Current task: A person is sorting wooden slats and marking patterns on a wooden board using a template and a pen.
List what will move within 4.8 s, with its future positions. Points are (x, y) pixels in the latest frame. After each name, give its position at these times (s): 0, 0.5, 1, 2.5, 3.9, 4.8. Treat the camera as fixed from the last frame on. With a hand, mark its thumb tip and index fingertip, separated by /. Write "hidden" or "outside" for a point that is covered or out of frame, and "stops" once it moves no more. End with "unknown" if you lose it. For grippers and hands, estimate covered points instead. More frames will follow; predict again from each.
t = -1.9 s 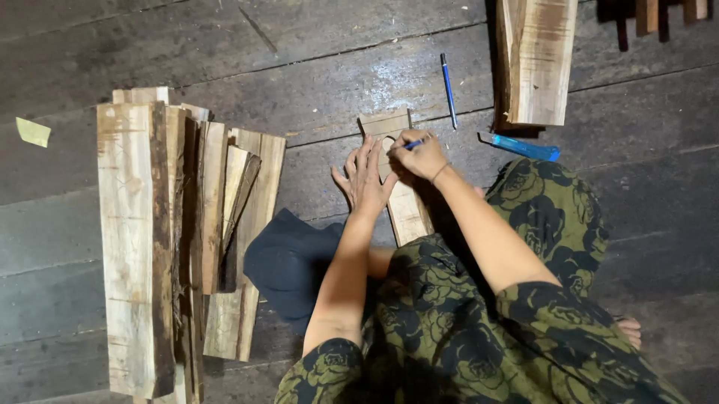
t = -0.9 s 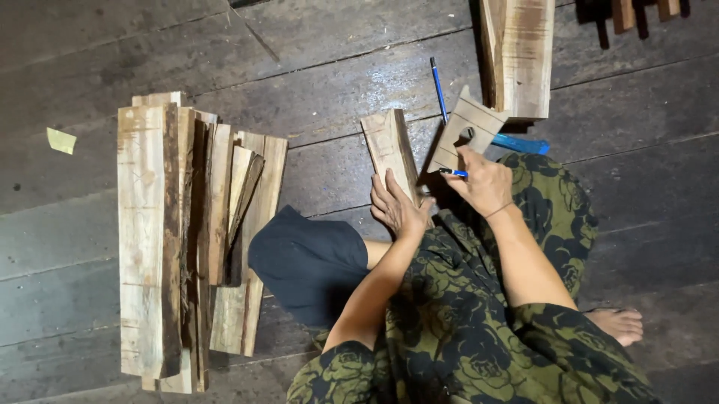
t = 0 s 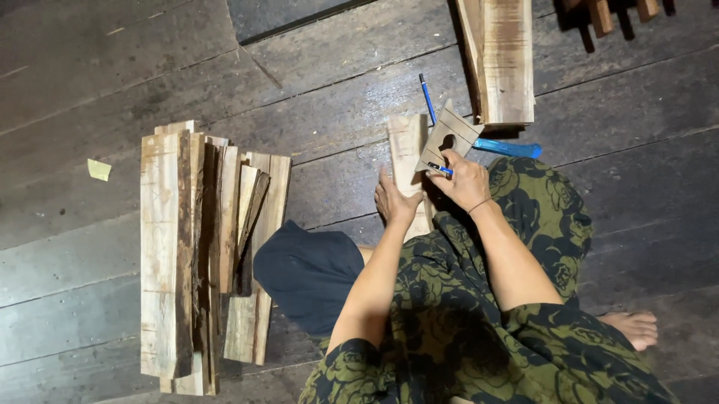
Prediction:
cardboard template with cutout: (448, 141) (452, 137) (415, 175) (390, 129) (442, 142) (437, 139)
blue marking pen: (440, 169) (453, 169) (418, 203) (411, 157) (449, 165) (444, 159)
thick pale board with dark edge: (410, 174) (415, 170) (397, 183) (399, 181) (401, 173) (378, 143)
left hand: (422, 197)/(382, 168) (432, 192)/(397, 165) (387, 192)/(371, 175) (379, 150)/(372, 138) (422, 195)/(374, 162) (405, 173)/(367, 148)
right hand: (432, 179)/(442, 154) (439, 174)/(446, 151) (423, 206)/(420, 187) (402, 161)/(410, 138) (435, 183)/(444, 156) (430, 177)/(439, 152)

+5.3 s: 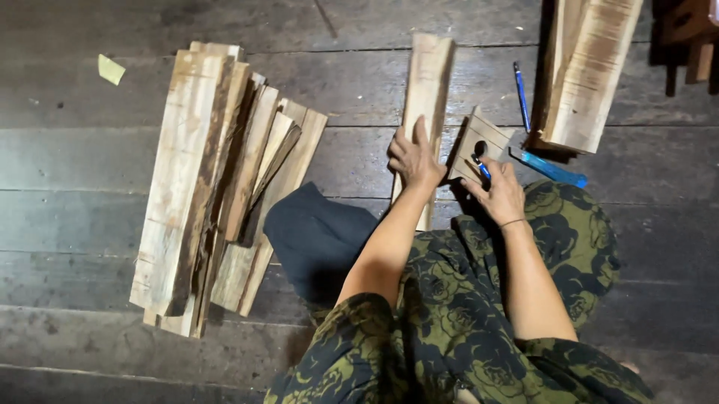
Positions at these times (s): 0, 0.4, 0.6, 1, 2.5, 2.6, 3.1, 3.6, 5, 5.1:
thick pale board with dark edge: (424, 123) (428, 95) (337, 104) (161, 161) (44, 120) (42, 124) (130, 162) (99, 164) hidden hidden
wide pale plank with bark edge: (180, 180) (180, 180) (180, 180) (180, 180) (98, 114) (95, 118) (170, 146) (130, 171) hidden hidden
smooth cream plank: hidden hidden hidden hidden (192, 182) (192, 182) (192, 182) (197, 164) (135, 150) (133, 151)
left hand: (438, 169)/(420, 119) (427, 152)/(426, 83) (351, 183)/(309, 103) (191, 219)/(126, 153) (123, 178)/outside (117, 175)/outside (178, 192)/(118, 137) (224, 220)/(163, 161) (161, 177)/(96, 143) (156, 176)/(100, 143)

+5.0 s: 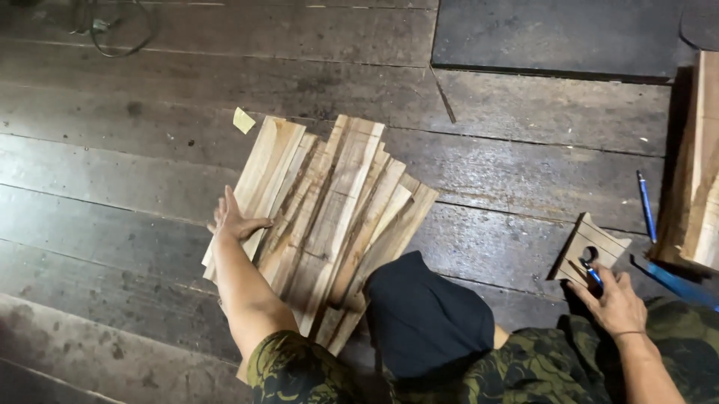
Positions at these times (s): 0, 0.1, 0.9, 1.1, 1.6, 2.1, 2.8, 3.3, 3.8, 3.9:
smooth cream plank: (255, 196) (253, 197) (272, 201) (275, 202) (275, 197) (260, 214) stops
long gray-brown plank with pencil lines: (331, 219) (331, 219) (331, 219) (331, 219) (331, 219) (325, 227) (267, 214) (417, 291) stops
pale slat with brown stripe: hidden hidden hidden hidden hidden hidden (312, 235) (312, 235) (320, 216) (320, 214)
left hand: (272, 224)/(224, 186) (268, 223)/(227, 186) (279, 229)/(251, 192) (285, 228)/(253, 201) (277, 213)/(248, 196) (333, 307)/(288, 265) (272, 307)/(216, 270) (425, 359)/(395, 298) (355, 264)/(314, 240) (354, 264)/(309, 224)

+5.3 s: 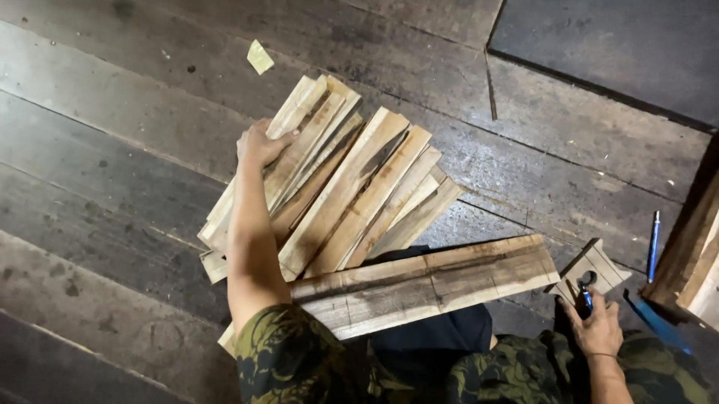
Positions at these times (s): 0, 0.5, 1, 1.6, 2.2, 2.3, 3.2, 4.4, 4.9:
long gray-brown plank with pencil lines: (416, 287) (416, 287) (416, 287) (416, 287) (416, 287) (416, 287) (422, 271) (367, 212) (367, 209)
long tan plank with black streak: (343, 208) (343, 208) (343, 208) (324, 222) (403, 278) (405, 280) (391, 267) (339, 218) (341, 216)
left hand: (299, 131)/(270, 120) (344, 191)/(295, 154) (395, 326)/(375, 300) (343, 276)/(317, 234) (441, 336)/(412, 287) (453, 355)/(425, 271) (406, 362)/(365, 273) (351, 276)/(324, 213) (354, 264)/(323, 203)

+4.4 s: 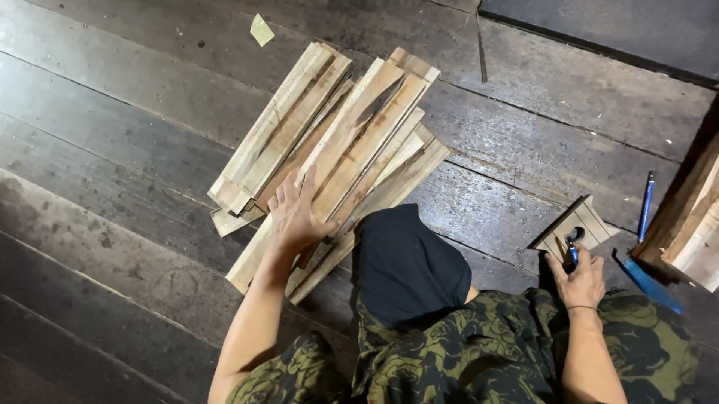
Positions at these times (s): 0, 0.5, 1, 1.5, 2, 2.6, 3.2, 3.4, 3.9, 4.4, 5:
long gray-brown plank with pencil lines: (357, 168) (358, 166) (413, 252) (406, 232) stops
long tan plank with black streak: (331, 174) (332, 171) (407, 256) (416, 253) stops
gray plank with yellow stripe: (337, 171) (337, 171) (337, 171) (339, 171) (283, 118) (286, 97) (286, 97) (286, 97) (286, 97) (286, 97) hidden
short two-tone slat: hidden hidden hidden hidden (366, 171) (368, 163) (262, 129) stops
brown slat with chalk scribbles: hidden hidden hidden hidden (335, 144) (335, 144) (335, 144) (348, 131) (352, 144) (323, 128) (310, 132)
left hand: (336, 221)/(311, 162) (338, 210)/(311, 153) (418, 300)/(400, 238) (350, 220)/(306, 164) (288, 174)/(253, 118) (382, 202)/(369, 151) (302, 143)/(259, 98) (366, 163)/(341, 130) (333, 138)/(333, 142) (295, 127)/(298, 122) (277, 124)/(277, 98)

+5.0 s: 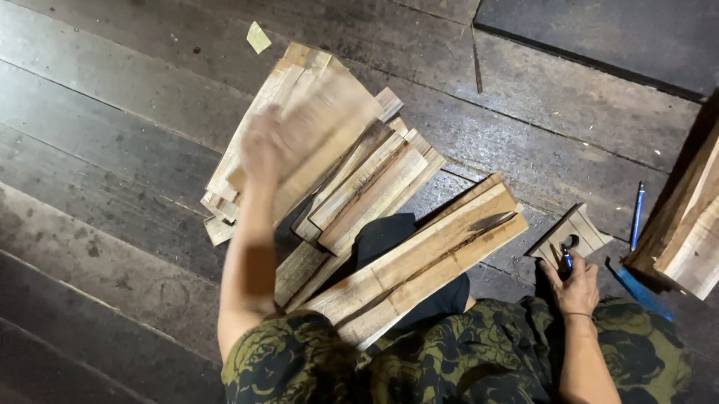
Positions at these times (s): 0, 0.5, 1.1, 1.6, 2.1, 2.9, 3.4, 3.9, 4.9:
brown slat with chalk scribbles: (309, 140) (263, 119) (263, 119) (263, 119) (263, 119) hidden hidden hidden hidden
bunch of short wooden slats: (366, 191) (366, 191) (364, 174) (376, 178) (310, 144) (272, 113) (263, 112) stops
reddish slat with pale edge: hidden (314, 153) (314, 153) (314, 153) (314, 153) (314, 153) (313, 147) (336, 153) (332, 164)
left hand: (274, 131)/(275, 106) (360, 164)/(315, 172) (362, 186)/(338, 161) (376, 206)/(352, 165) (311, 168)/(274, 109) (280, 141)/(241, 86) (337, 171)/(319, 126) (352, 175)/(325, 141) (341, 177)/(335, 127)

